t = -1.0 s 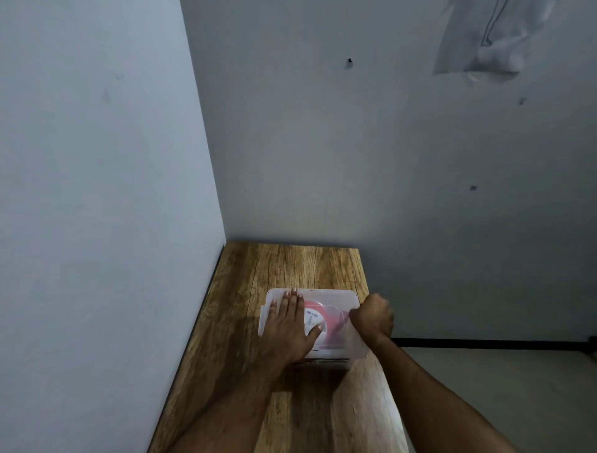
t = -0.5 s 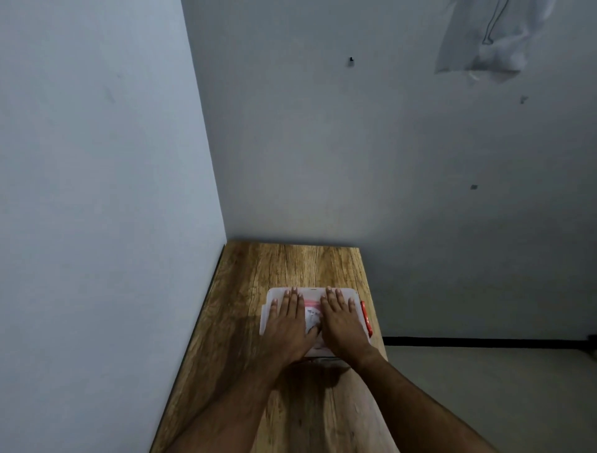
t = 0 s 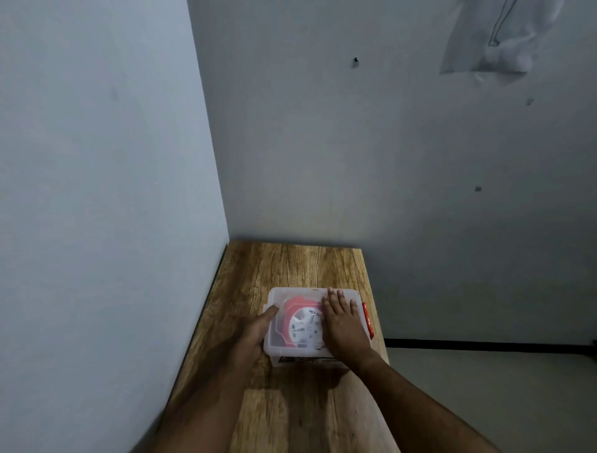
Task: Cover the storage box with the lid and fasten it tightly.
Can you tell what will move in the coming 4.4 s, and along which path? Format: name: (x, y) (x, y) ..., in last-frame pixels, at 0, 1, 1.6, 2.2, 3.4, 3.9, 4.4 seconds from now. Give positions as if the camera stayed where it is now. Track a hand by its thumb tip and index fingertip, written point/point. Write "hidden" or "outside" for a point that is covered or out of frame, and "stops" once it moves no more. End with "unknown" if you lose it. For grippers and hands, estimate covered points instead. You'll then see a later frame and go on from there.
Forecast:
translucent lidded storage box with red latches: (314, 327) (316, 326) (315, 326) (313, 312) (303, 251) (304, 246) (303, 241)
left hand: (280, 309)/(282, 319) (276, 305)/(272, 305) (285, 310)/(281, 319) (282, 299)/(278, 308) (284, 230)/(269, 242) (298, 252)/(293, 239) (306, 254)/(292, 228)
right hand: (326, 316)/(327, 293) (322, 318)/(329, 299) (347, 314)/(348, 310) (341, 303)/(344, 297) (323, 241)/(336, 239) unknown

